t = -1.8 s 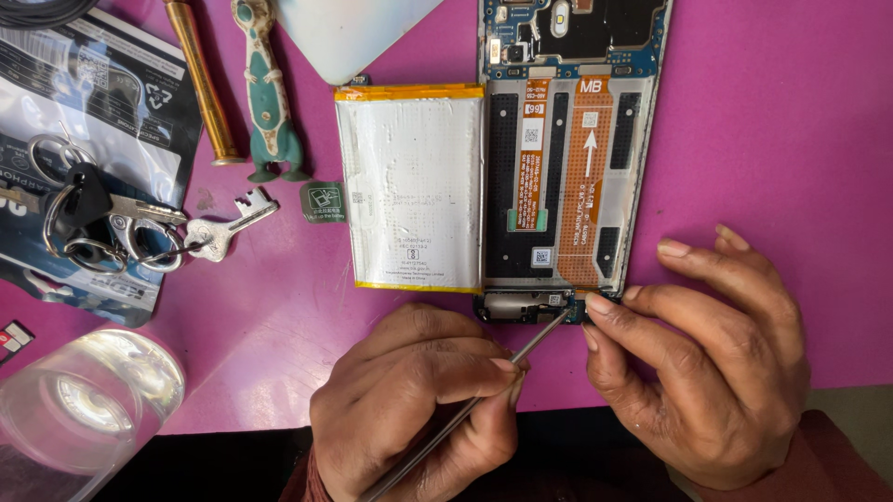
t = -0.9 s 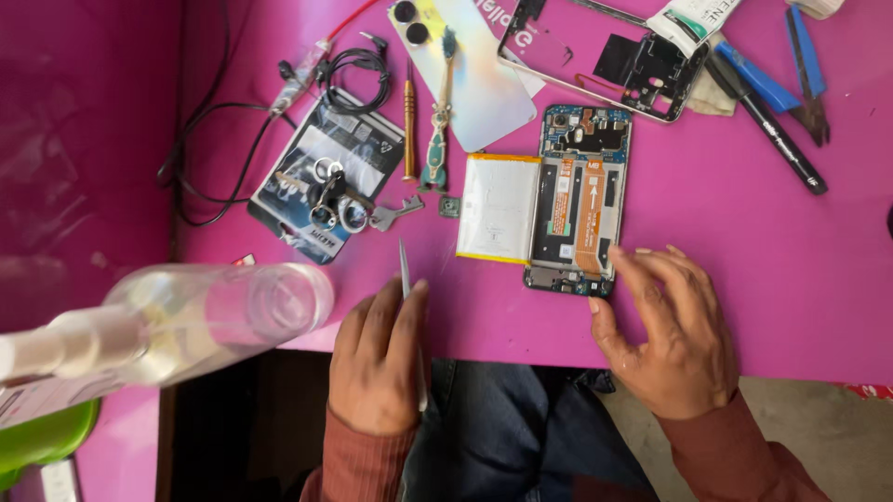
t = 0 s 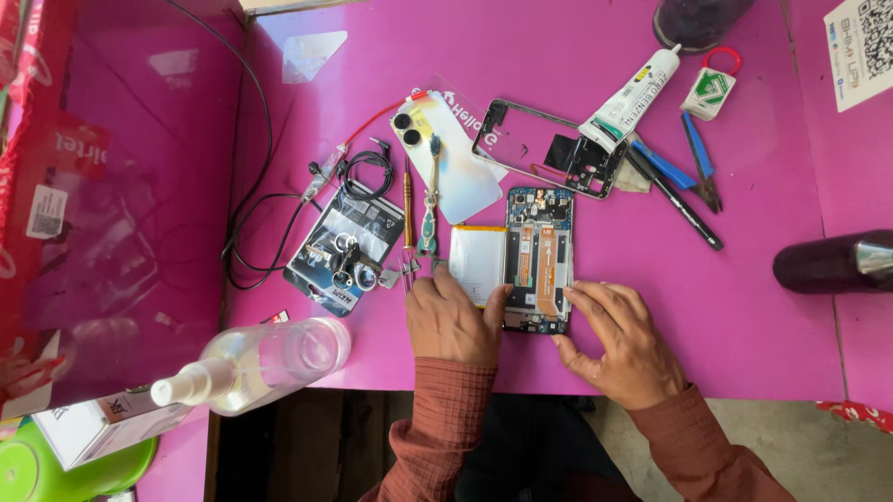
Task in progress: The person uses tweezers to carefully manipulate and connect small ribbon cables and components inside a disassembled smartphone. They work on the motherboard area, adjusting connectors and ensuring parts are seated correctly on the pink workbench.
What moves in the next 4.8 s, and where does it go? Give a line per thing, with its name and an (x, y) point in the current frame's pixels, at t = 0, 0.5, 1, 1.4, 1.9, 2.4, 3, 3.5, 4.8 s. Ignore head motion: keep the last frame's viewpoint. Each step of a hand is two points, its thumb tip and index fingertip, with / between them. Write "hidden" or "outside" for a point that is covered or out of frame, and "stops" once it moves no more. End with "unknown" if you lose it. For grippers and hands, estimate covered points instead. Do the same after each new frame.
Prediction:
metal tweezers: (409, 283) (404, 289) (412, 303) stops
opened smartphone body: (537, 261) (537, 251) (536, 247) (535, 245) (536, 243) (530, 252) (529, 242) (521, 242) (522, 235)
silver phone battery with yellow edges: (477, 264) (478, 259) (474, 252) (501, 251) (532, 254) (531, 263) (526, 252) (516, 253) (513, 249)
left hand: (505, 288)/(442, 271) (510, 288)/(442, 264) (502, 281)/(437, 266) (517, 272)/(490, 249) (569, 282)/(544, 231) (552, 312)/(546, 261) (560, 298)/(549, 243) (534, 296)/(520, 255) (519, 296)/(491, 248)
right hand: (560, 335)/(569, 289) (558, 335)/(571, 286) (556, 330)/(567, 283) (556, 332)/(567, 281) (561, 336)/(575, 284) (556, 337)/(569, 288) (564, 340)/(571, 278) (560, 283)/(563, 246) (563, 295)/(545, 276)

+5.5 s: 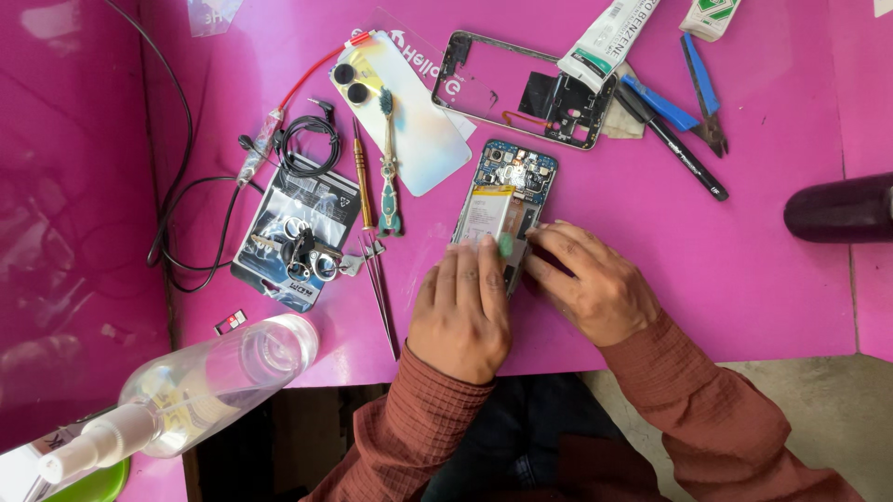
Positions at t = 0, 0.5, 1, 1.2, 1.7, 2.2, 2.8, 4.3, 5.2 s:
opened smartphone body: (500, 220) (499, 218) (499, 228) (501, 228) (512, 236) (514, 223) (505, 224) (512, 223) (506, 218)
silver phone battery with yellow edges: (484, 233) (487, 233) (493, 243) (495, 243) (515, 246) (520, 236) (511, 236) (516, 237) (510, 233)
left hand: (485, 284)/(477, 237) (485, 289)/(478, 246) (508, 306)/(452, 256) (506, 312)/(416, 256) (515, 322)/(446, 271) (516, 317)/(460, 257) (539, 301)/(501, 242) (517, 280)/(543, 249) (539, 292)/(537, 257)
right hand: (544, 270)/(531, 254) (537, 270)/(527, 256) (531, 276)/(524, 255) (526, 280)/(537, 258) (522, 255)/(546, 243) (541, 251)/(557, 245) (534, 263)/(553, 234) (560, 258)/(555, 239) (562, 254)/(554, 234)

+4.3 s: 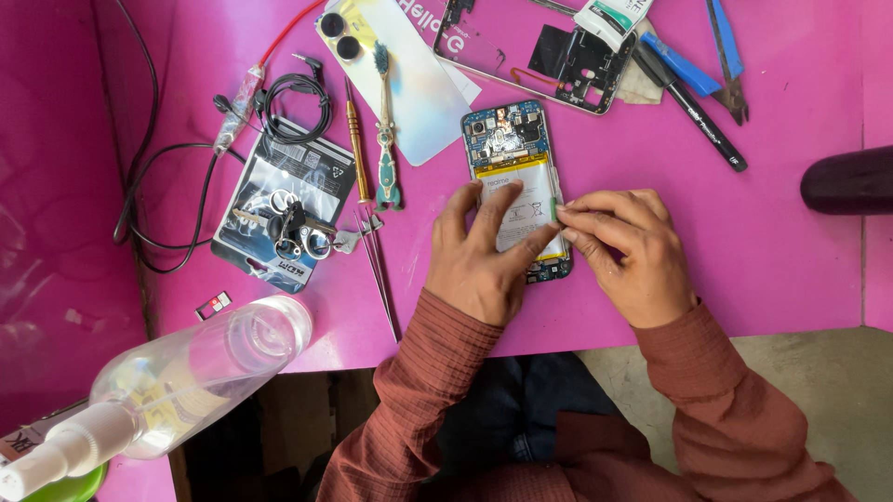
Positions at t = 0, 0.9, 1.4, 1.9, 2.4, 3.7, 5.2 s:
opened smartphone body: (516, 192) (509, 187) (511, 199) (501, 186) (502, 217) (489, 204) (449, 194)
silver phone battery with yellow edges: (520, 208) (514, 203) (515, 215) (504, 203) (505, 225) (491, 213) (454, 204)
left hand: (521, 255)/(551, 221) (545, 268)/(544, 230) (513, 280)/(533, 243) (476, 242)/(480, 187) (479, 239)/(472, 224) (463, 223)/(465, 205) (424, 245)/(424, 226)
right hand: (568, 231)/(563, 210) (570, 226)/(563, 204) (560, 240)/(564, 211) (568, 196)/(535, 144) (552, 193)/(530, 166) (547, 187)/(519, 164) (460, 190)/(485, 194)

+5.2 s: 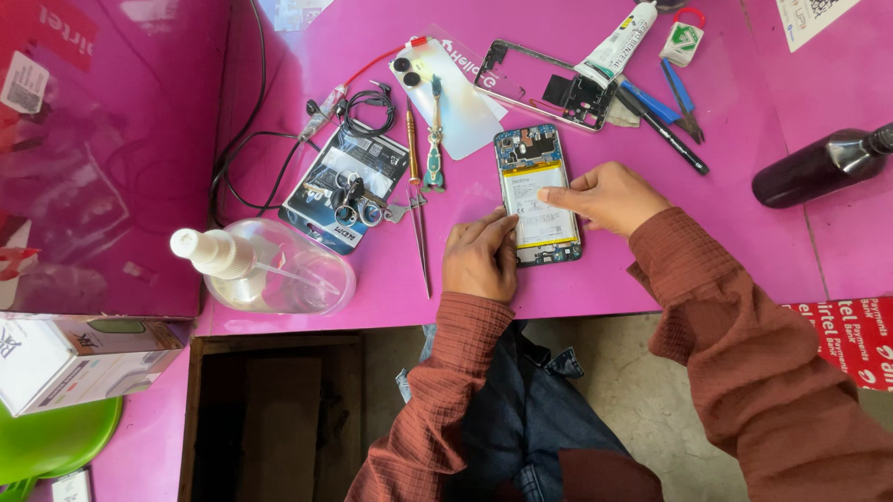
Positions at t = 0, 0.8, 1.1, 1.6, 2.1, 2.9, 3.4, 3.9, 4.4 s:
metal tweezers: (421, 243) (421, 243) (421, 243) (447, 269) (550, 197) (576, 204) (570, 208) (567, 213) (562, 217)
opened smartphone body: (537, 195) (615, 201) (650, 204) (698, 223) (702, 190) (718, 175) (708, 174) stops
silver phone battery with yellow edges: (540, 206) (617, 221) (668, 222) hidden hidden (728, 188) (717, 189) stops
left hand: (507, 235)/(512, 217) (540, 277)/(551, 239) (467, 289)/(439, 259) (462, 261)/(460, 229) (629, 161)/(631, 121) (668, 161)/(672, 135) (660, 157)/(653, 146) stops
right hand: (546, 196)/(564, 209) (625, 218)/(612, 177) (674, 213)/(629, 184) (728, 205)/(680, 196) (728, 176)/(684, 153) (744, 163)/(707, 144) (728, 171)/(703, 148) (727, 173)/(698, 139) (724, 172)/(688, 155)

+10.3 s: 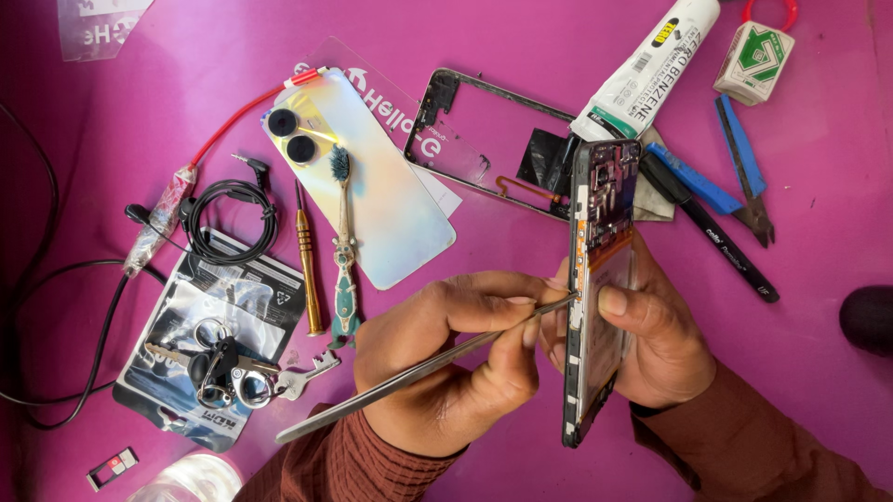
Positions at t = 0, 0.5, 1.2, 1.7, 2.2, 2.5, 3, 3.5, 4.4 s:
metal tweezers: (426, 368) (424, 367) (425, 372) (425, 389) (429, 391) (427, 396) (424, 400) (429, 407) (430, 417)
left hand: (532, 315)/(500, 310) (532, 322)/(506, 318) (531, 331)/(503, 328) (542, 344)/(514, 331) (542, 337)/(512, 330) (543, 340)/(513, 332) (542, 336)/(512, 332) (541, 335)/(517, 334) (539, 335)/(514, 340)

